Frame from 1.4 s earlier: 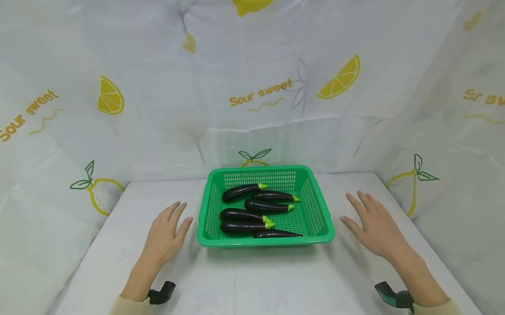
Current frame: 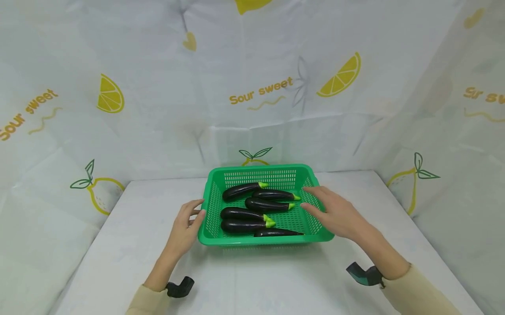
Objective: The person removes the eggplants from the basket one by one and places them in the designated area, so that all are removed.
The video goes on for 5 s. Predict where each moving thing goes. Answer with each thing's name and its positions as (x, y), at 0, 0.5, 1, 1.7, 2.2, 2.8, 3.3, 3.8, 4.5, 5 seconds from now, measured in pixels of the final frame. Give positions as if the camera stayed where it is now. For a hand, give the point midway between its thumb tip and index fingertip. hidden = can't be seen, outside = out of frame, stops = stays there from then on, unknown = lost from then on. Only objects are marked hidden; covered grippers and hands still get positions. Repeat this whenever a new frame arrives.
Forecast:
dark purple eggplant: (278, 233) (278, 233) (278, 233) (278, 233) (275, 235) (275, 234) (275, 232) (279, 223) (287, 217) (296, 208)
right hand: (310, 198) (293, 204) (282, 210) (277, 225) (273, 230) (272, 231) (273, 229) (277, 221) (286, 214) (296, 207)

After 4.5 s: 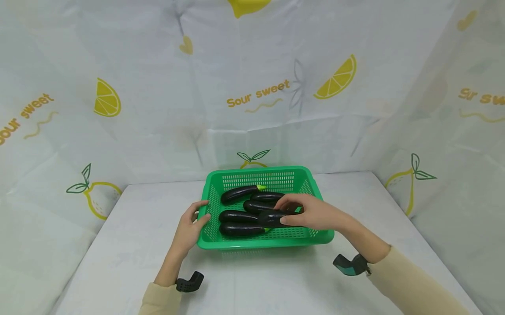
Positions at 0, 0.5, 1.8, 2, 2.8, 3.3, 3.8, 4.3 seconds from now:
dark purple eggplant: (286, 219) (294, 210) (331, 186) (335, 185) (344, 188) (343, 195) (343, 202) (343, 203)
right hand: (284, 216) (294, 209) (333, 185) (337, 183) (348, 186) (348, 194) (344, 200) (341, 203)

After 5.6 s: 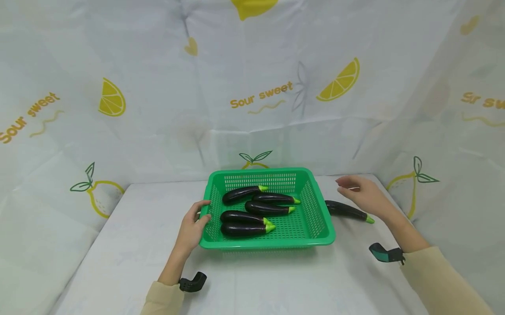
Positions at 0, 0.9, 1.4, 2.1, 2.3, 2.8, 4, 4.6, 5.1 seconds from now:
right hand: (345, 186) (324, 179) (310, 183) (280, 197) (274, 201) (260, 213) (244, 224) (241, 225) (239, 229)

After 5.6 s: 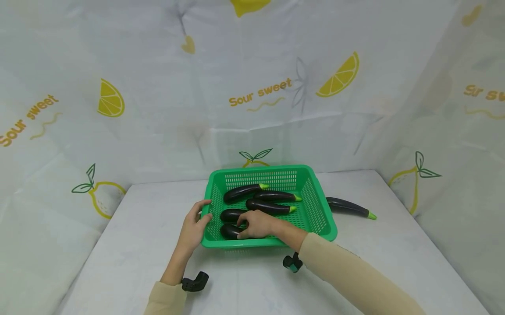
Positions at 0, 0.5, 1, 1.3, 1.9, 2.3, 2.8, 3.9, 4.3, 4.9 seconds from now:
dark purple eggplant: (240, 233) (243, 231) (247, 223) (252, 219) (263, 213) (278, 206) (293, 202) (334, 190) (346, 192) (353, 202)
right hand: (242, 233) (244, 228) (249, 223) (252, 219) (264, 212) (279, 205) (296, 201) (337, 190) (350, 193) (356, 201)

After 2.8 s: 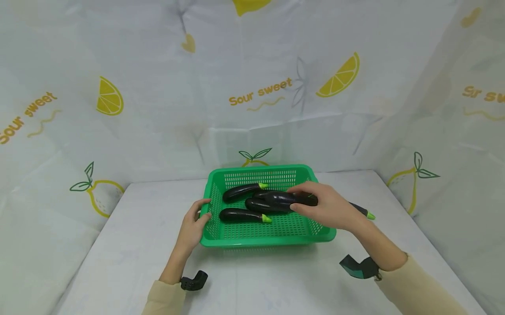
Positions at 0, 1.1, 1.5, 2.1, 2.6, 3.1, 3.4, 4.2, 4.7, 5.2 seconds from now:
dark purple eggplant: (294, 201) (333, 190) (345, 192) (352, 202) (353, 211) (353, 218) stops
right hand: (296, 201) (337, 190) (349, 192) (355, 200) (350, 211) (349, 217) (349, 218) (349, 208) (341, 193) (323, 184)

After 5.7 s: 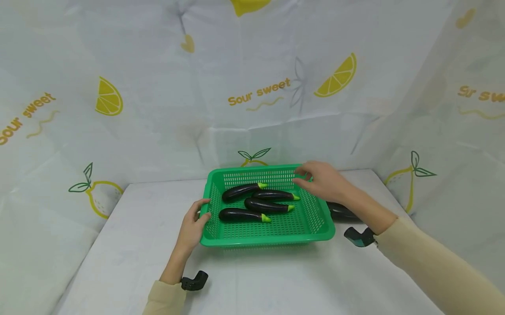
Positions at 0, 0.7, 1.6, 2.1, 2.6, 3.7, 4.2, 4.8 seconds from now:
dark purple eggplant: (267, 207) (267, 207) (267, 207) (267, 207) (267, 208) (262, 200) (266, 194) (277, 191)
right hand: (300, 179) (279, 180) (263, 191) (261, 199) (263, 205) (259, 199) (262, 193) (276, 190)

